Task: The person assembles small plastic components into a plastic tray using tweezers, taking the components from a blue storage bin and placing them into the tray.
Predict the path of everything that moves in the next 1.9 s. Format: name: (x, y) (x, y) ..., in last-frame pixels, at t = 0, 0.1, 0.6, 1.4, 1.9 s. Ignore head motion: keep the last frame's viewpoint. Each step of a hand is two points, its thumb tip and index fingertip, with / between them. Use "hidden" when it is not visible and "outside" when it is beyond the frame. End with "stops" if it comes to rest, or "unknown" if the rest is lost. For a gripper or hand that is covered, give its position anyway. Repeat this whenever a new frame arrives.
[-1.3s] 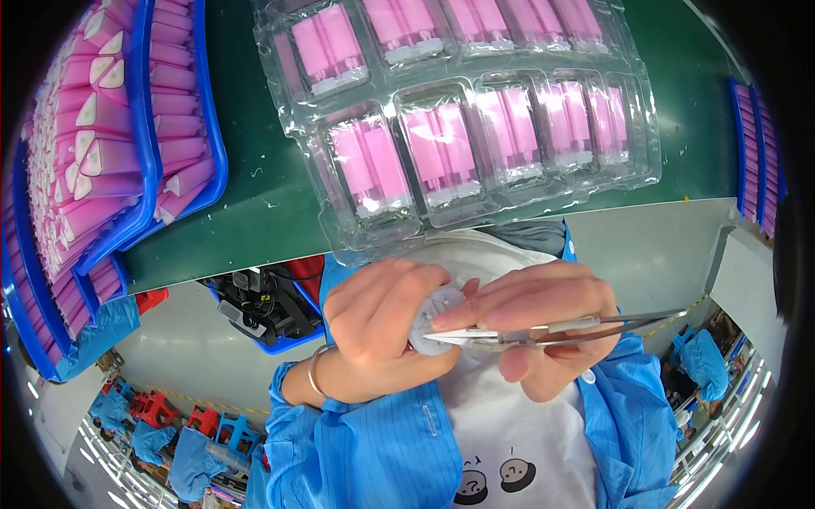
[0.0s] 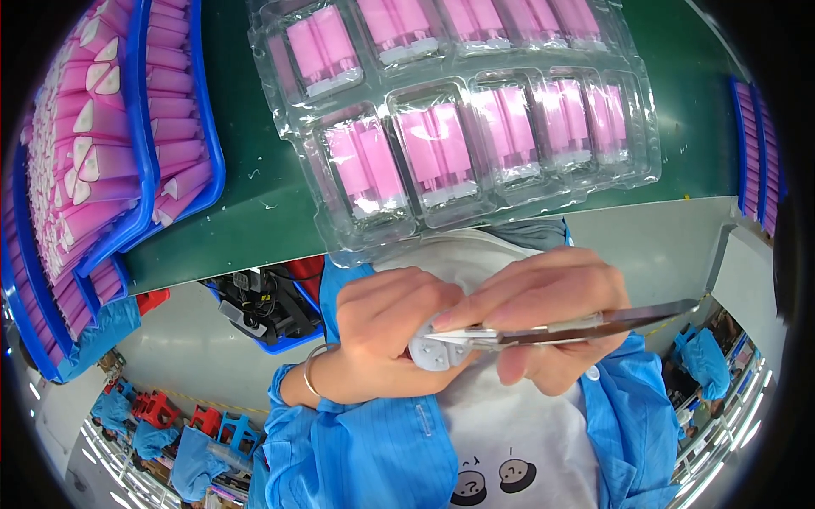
pink cylinder assembly with gray cap: (437, 346) (435, 341) (415, 320) (431, 368) (428, 369)
metal tweezers: (560, 332) (559, 334) (596, 283) (466, 371) (521, 262)
left hand: (476, 334)/(460, 309) (474, 332)/(454, 307) (473, 314)/(443, 292) (416, 435)/(469, 377) (454, 414)/(458, 389)
right hand: (481, 385)/(489, 320) (479, 387)/(493, 324) (576, 317)/(564, 275) (474, 384)/(427, 336) (533, 396)/(468, 304)

